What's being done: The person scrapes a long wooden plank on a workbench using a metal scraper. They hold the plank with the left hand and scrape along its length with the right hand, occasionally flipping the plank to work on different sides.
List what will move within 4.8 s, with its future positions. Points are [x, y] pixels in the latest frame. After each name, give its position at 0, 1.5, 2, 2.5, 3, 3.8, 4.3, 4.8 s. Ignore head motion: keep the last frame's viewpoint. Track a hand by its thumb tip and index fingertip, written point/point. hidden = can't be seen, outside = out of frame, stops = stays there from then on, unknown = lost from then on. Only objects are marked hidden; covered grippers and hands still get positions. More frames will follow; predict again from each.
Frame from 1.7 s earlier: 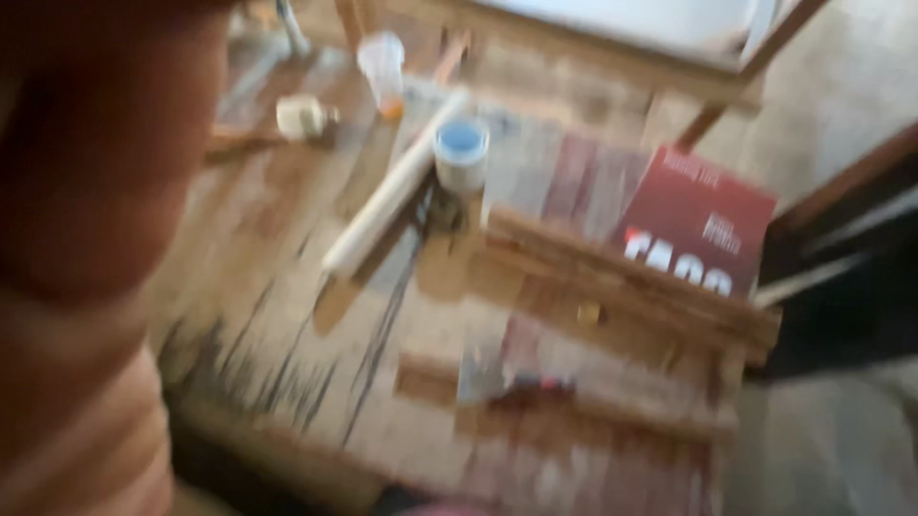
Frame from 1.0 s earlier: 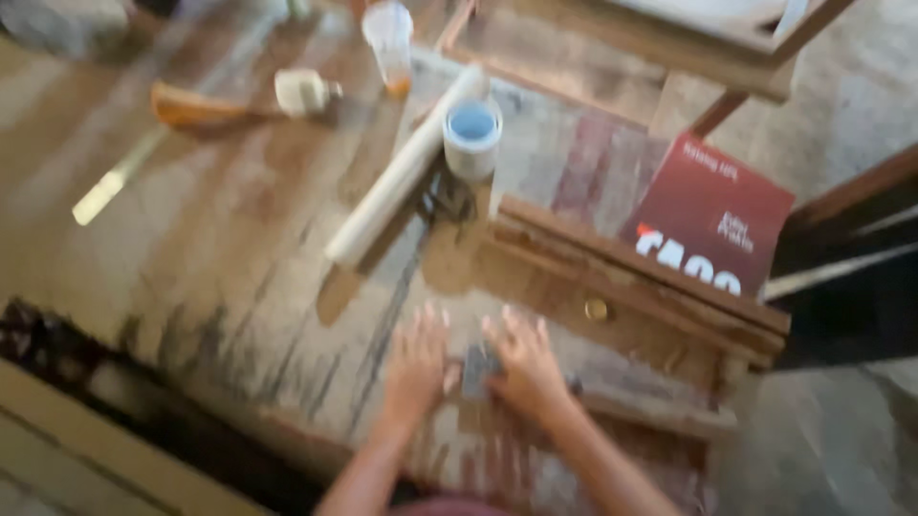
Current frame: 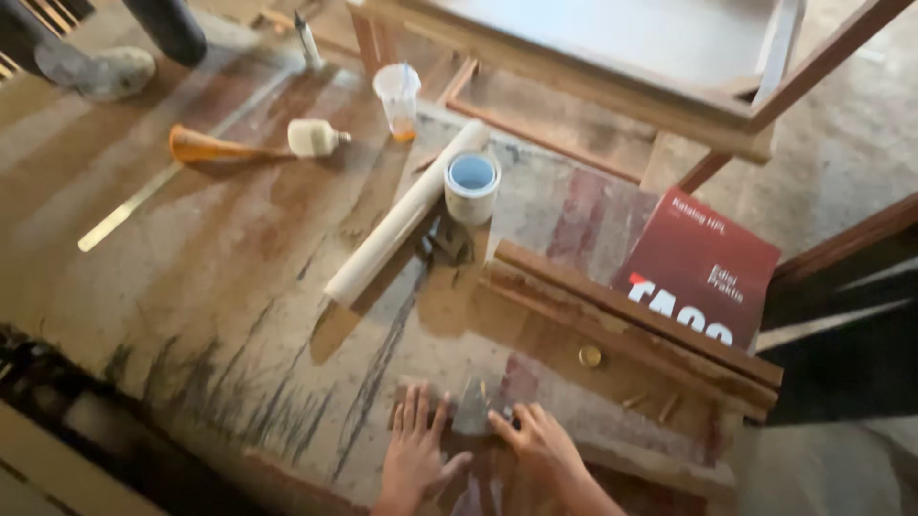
metal scraper with red-black handle: [492, 411] [470, 432] [475, 438] [498, 440] [475, 429] [449, 412] [507, 421] [565, 440]
left hand: [469, 455]/[444, 391] [448, 477]/[416, 387] [447, 483]/[417, 387] [446, 485]/[415, 385] [438, 478]/[413, 388] [438, 436]/[383, 387] [465, 483]/[434, 396] [440, 476]/[422, 390]
right hand: [512, 443]/[492, 410] [494, 467]/[470, 431] [488, 482]/[469, 438] [511, 480]/[501, 433] [482, 468]/[473, 423] [474, 458]/[459, 412] [518, 466]/[509, 420] [550, 483]/[549, 434]

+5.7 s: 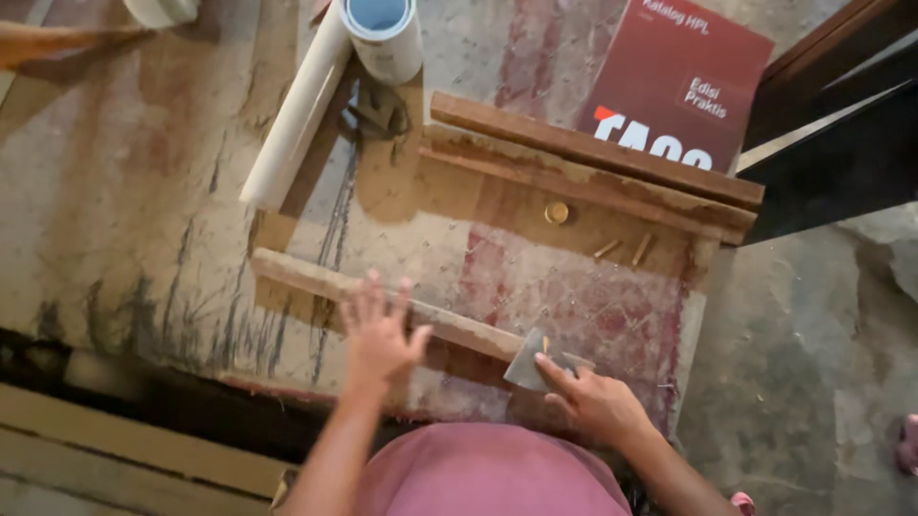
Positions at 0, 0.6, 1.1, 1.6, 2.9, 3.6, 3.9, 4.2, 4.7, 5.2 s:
long light wooden plank: [427, 318] [411, 310] [413, 310] [411, 308] [412, 308] [414, 308] [422, 307] [426, 307] stops
metal scraper with red-black handle: [541, 364] [558, 389] [546, 376] [521, 357] [552, 372] [520, 356] [531, 365] [501, 354] [531, 357] [515, 349]
left hand: [419, 330]/[399, 280] [438, 319]/[427, 287] [438, 321]/[427, 288] [437, 321]/[425, 291] [447, 327]/[429, 295] [447, 325]/[430, 294] [450, 328]/[422, 294] [431, 317]/[415, 281] [427, 320]/[402, 282] [428, 321]/[404, 280]
right hand: [554, 398]/[543, 356] [559, 423]/[548, 378] [538, 401]/[535, 355] [524, 385]/[523, 343] [571, 407]/[565, 365] [535, 388]/[525, 348] [532, 395]/[521, 348] [511, 381]/[505, 336] [534, 389]/[528, 348] [527, 384]/[517, 341]

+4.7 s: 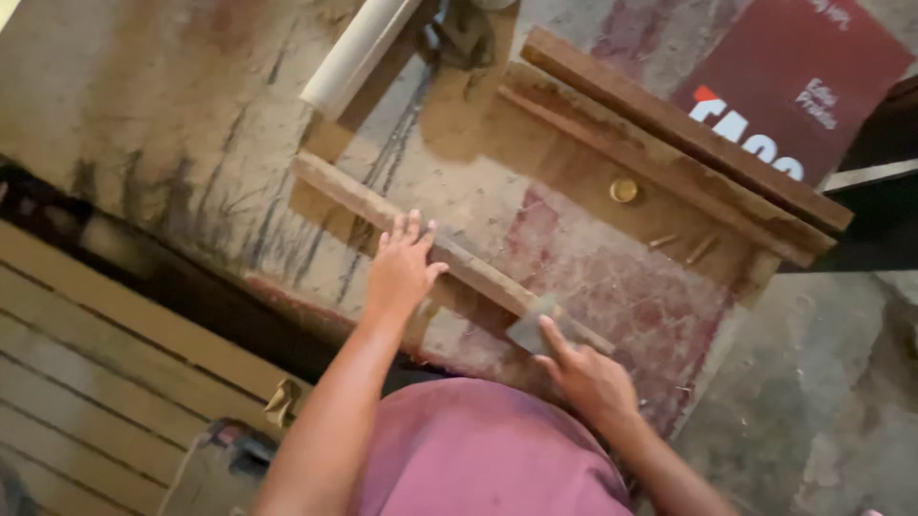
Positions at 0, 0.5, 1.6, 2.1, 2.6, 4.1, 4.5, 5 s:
long light wooden plank: [450, 255] [455, 255] [455, 258] [456, 256] [460, 259] [469, 261] [472, 261] [484, 289]
metal scraper with red-black handle: [541, 328] [527, 317] [525, 321] [495, 306] [501, 304] [471, 280] [477, 264] [511, 261]
left hand: [447, 268]/[431, 224] [448, 269]/[434, 224] [429, 262]/[427, 224] [411, 257]/[426, 227] [424, 259]/[419, 216] [407, 246]/[413, 206] [406, 237]/[417, 208] [414, 281]/[416, 245]
right hand: [536, 360]/[540, 319] [531, 353]/[531, 310] [516, 348]/[517, 303] [492, 339]/[499, 293] [495, 337]/[503, 292] [456, 307]/[474, 264] [458, 285]/[482, 249] [495, 285]/[516, 252]

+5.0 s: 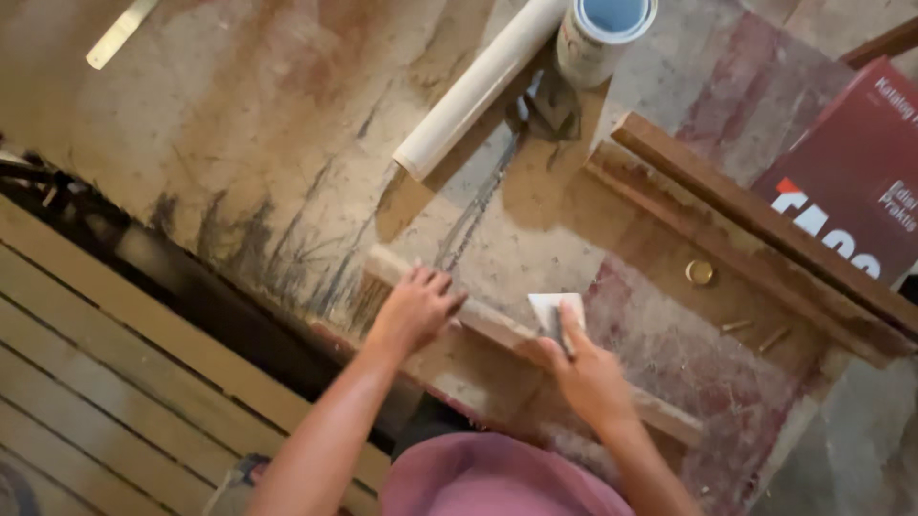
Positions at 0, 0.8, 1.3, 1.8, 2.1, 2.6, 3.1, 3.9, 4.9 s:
long light wooden plank: [528, 343] [545, 375] [540, 375] [576, 334] stops
metal scraper with red-black handle: [559, 318] [532, 387] [513, 392] [548, 334] [536, 350] [541, 356] [551, 335] [546, 339] [542, 348]
left hand: [457, 327]/[462, 292] [484, 370]/[490, 325] [474, 369]/[488, 339] [506, 317]/[518, 295] [508, 328]/[515, 294] [505, 334]/[514, 301] [500, 330]/[509, 302] [497, 325]/[509, 294] [502, 323]/[511, 295]
right hand: [543, 342]/[564, 309] [508, 403]/[533, 370] [488, 398]/[518, 377] [512, 333]/[553, 321] [509, 351]/[548, 335] [516, 351]/[554, 332] [520, 343]/[557, 327] stops

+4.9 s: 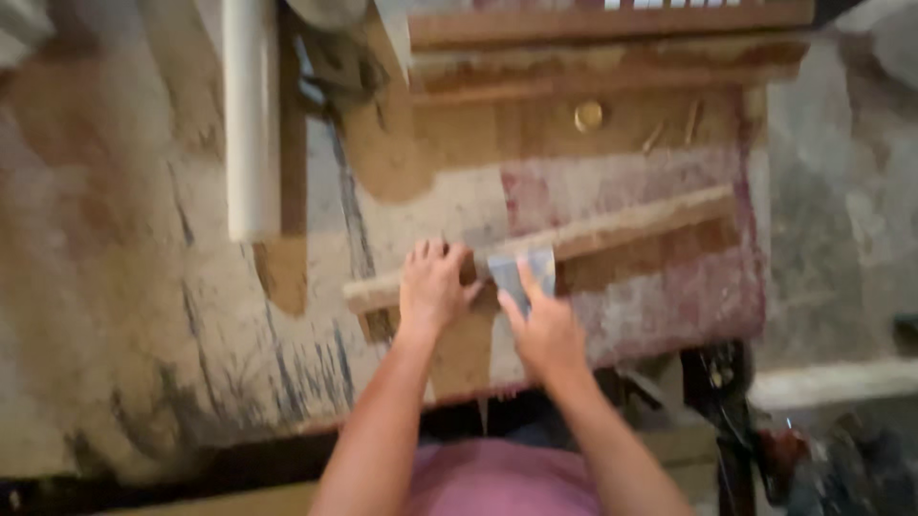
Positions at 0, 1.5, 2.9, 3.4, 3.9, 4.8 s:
metal scraper with red-black handle: [525, 278] [526, 284] [515, 278] [573, 257] [540, 276] [533, 275]
left hand: [478, 283]/[466, 255] [477, 288]/[465, 256] [478, 285]/[465, 242] [419, 264]/[389, 234] [462, 260]/[436, 219] [450, 253]/[418, 210]
right hand: [500, 289]/[520, 250] [502, 289]/[522, 250] [499, 284]/[519, 249] [551, 267]/[551, 203] [516, 276]/[512, 254] [538, 251]/[548, 232]

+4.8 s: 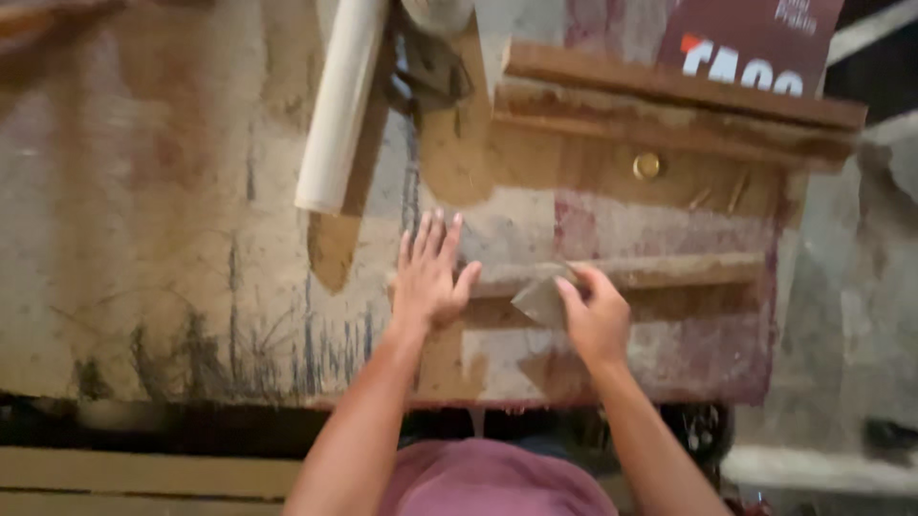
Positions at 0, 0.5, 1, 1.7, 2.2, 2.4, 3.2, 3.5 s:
long light wooden plank: [574, 275] [564, 275] [536, 282] [544, 283] [647, 206] [473, 162] [456, 309] [456, 309]
metal scraper with red-black handle: [549, 301] [427, 305] [525, 303] [405, 278] [549, 240] [444, 236] [535, 323] [618, 297]
left hand: [475, 263]/[453, 216] [409, 308]/[397, 284] [510, 309]/[520, 276] [403, 298]/[355, 250] [591, 290]/[560, 251] [527, 239]/[486, 231] [549, 345]/[545, 340] [559, 355]/[540, 342]
right hand: [559, 279]/[572, 263] [572, 294]/[599, 262] [643, 297]/[657, 245] [640, 298]/[648, 254] [706, 179]/[731, 137] [610, 271]/[647, 148] [582, 342]/[582, 284] [626, 312]/[623, 260]

